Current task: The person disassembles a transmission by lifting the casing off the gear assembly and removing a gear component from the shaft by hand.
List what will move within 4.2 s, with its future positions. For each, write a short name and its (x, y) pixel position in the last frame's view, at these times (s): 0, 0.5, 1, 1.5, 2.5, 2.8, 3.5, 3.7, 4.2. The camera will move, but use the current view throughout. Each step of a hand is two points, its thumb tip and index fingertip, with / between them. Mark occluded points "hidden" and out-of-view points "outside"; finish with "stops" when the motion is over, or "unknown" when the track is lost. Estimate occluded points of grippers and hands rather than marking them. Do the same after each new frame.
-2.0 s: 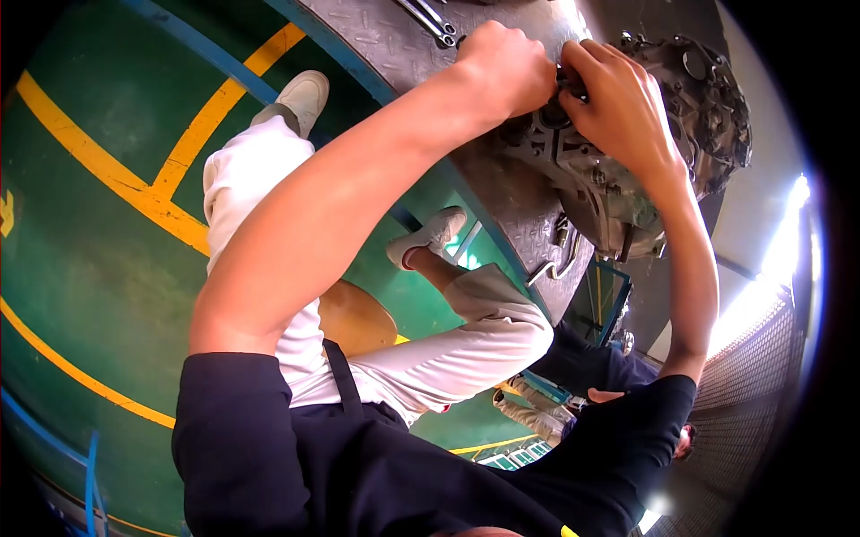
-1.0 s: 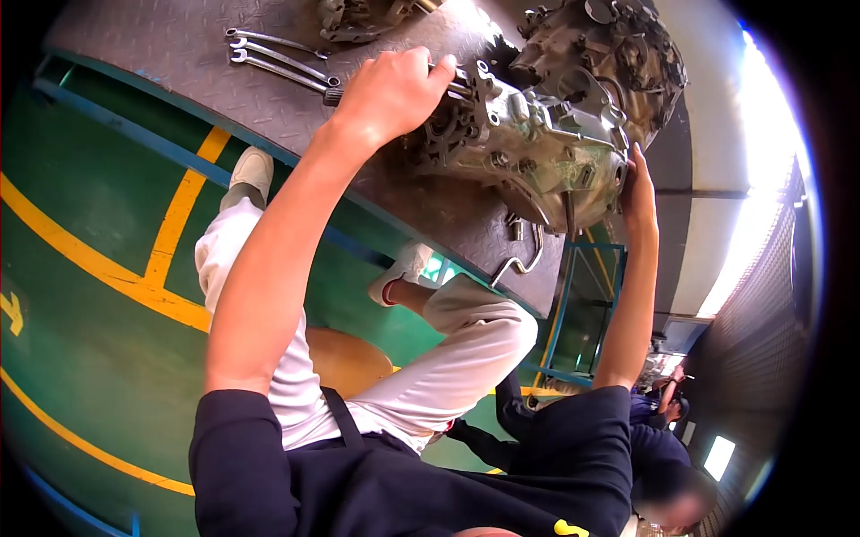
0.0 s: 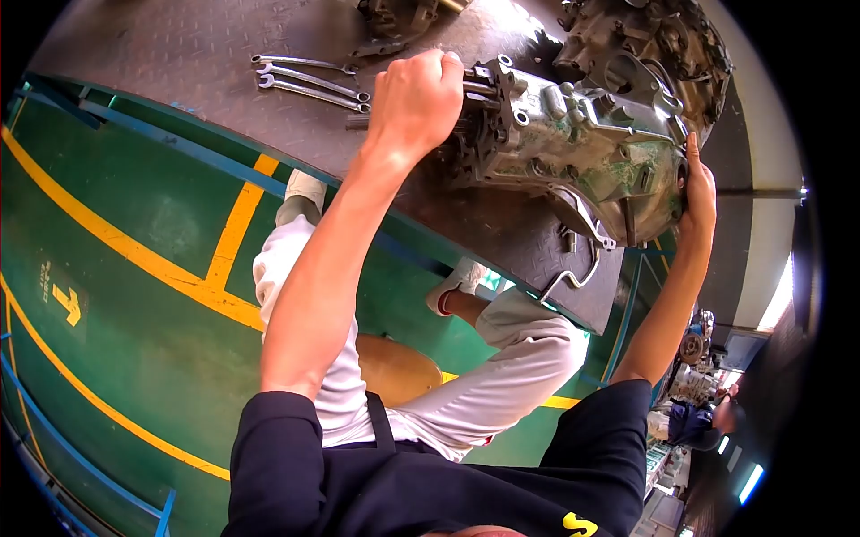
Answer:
greenish transmission casing half: (585, 141) (620, 119) (673, 190) (695, 216) (166, 8) (205, 6) stops
left hand: (454, 53)/(443, 74) (500, 12)/(499, 8) (558, 118)/(539, 145) (571, 135)/(548, 171) (29, 105)/(43, 116) (80, 64)/(89, 80) (185, 260)/(183, 255) (195, 233)/(191, 228) (261, 185)/(247, 177)
right hand: (688, 134)/(676, 160) (729, 146)/(708, 149) (782, 212)/(769, 206) unknown

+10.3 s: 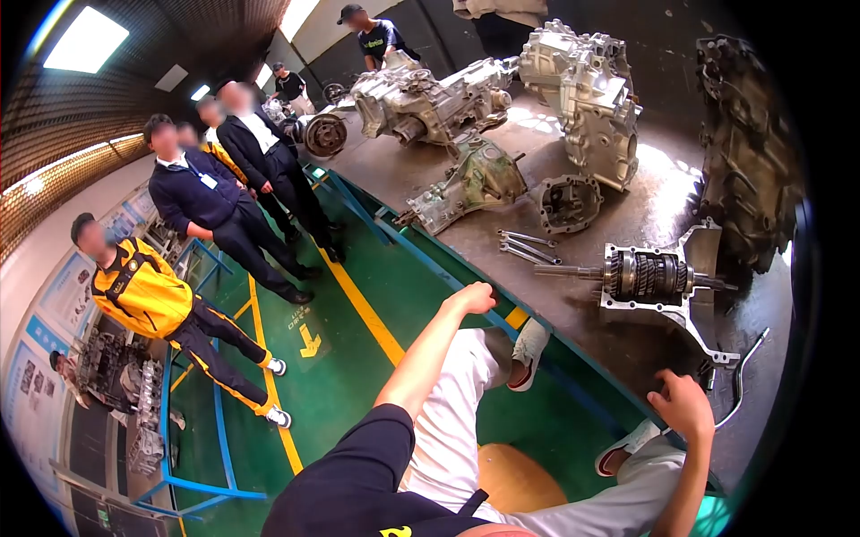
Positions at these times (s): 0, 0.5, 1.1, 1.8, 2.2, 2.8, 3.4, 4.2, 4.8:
silver open transmission casing half: (671, 295) (671, 295) (671, 295) (671, 295) (674, 301) (666, 315) stops
left hand: (492, 302)/(488, 304) (493, 302)/(489, 302) (489, 304)/(486, 305) (490, 301)/(486, 303) (487, 289)/(483, 290) (566, 267)/(572, 253) (571, 267)/(564, 258) stops
right hand: (653, 399)/(660, 382) (653, 400)/(660, 382) (652, 398)/(660, 381) (680, 362)/(686, 358) (704, 353)/(717, 354) (683, 372)/(699, 381) (713, 318)/(717, 305) (717, 319)/(721, 299) (718, 307)/(721, 311)

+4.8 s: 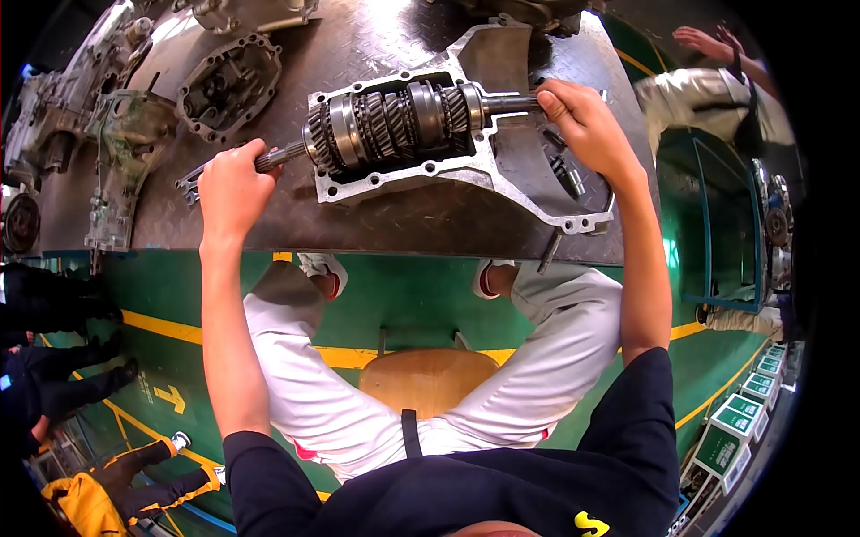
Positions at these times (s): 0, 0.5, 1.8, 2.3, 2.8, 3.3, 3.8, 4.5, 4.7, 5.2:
gear shaft assembly: (391, 125) (392, 125) (404, 117) (404, 119) (407, 113) (404, 115) stops
left hand: (272, 166)/(258, 163) (263, 171)/(254, 160) (225, 170)/(235, 177) (237, 187)/(232, 171) (232, 169)/(240, 181) (225, 162)/(233, 174) (230, 177)/(234, 171) (230, 186)/(230, 172) (232, 183)/(230, 171) (230, 171)/(239, 182)
right hand: (540, 102)/(545, 103) (539, 109)/(540, 92) (566, 96)/(563, 114) (578, 97)/(572, 104) (572, 93)/(573, 111) (572, 96)/(567, 106) (570, 98)/(571, 114) (562, 105)/(563, 109) (561, 100)/(564, 111) (560, 91)/(564, 117)

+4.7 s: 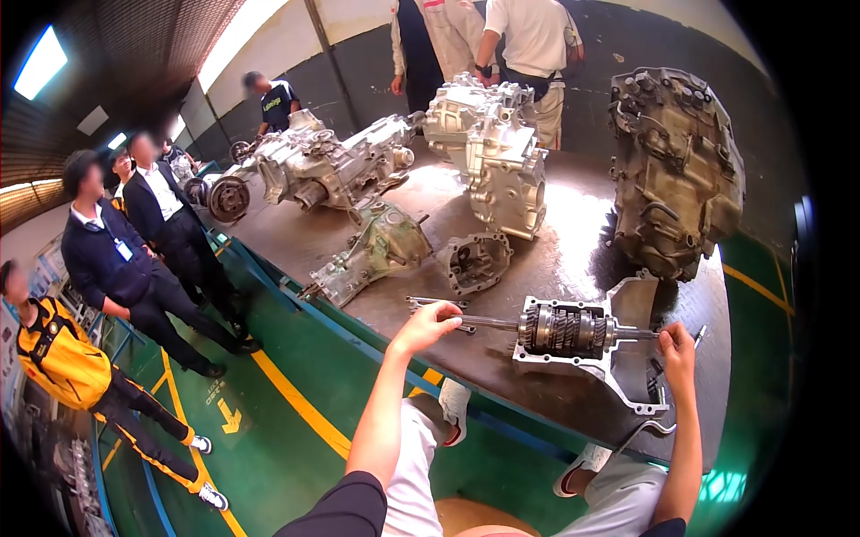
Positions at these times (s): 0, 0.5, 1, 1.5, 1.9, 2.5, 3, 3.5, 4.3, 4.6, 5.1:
left hand: (460, 321)/(459, 313) (461, 313)/(459, 323) (453, 305)/(455, 312) (460, 316)/(460, 317) (461, 308)/(455, 327) (459, 317)/(460, 316) (459, 309)/(456, 325) (458, 311)/(458, 312) (461, 319)/(461, 317) unknown

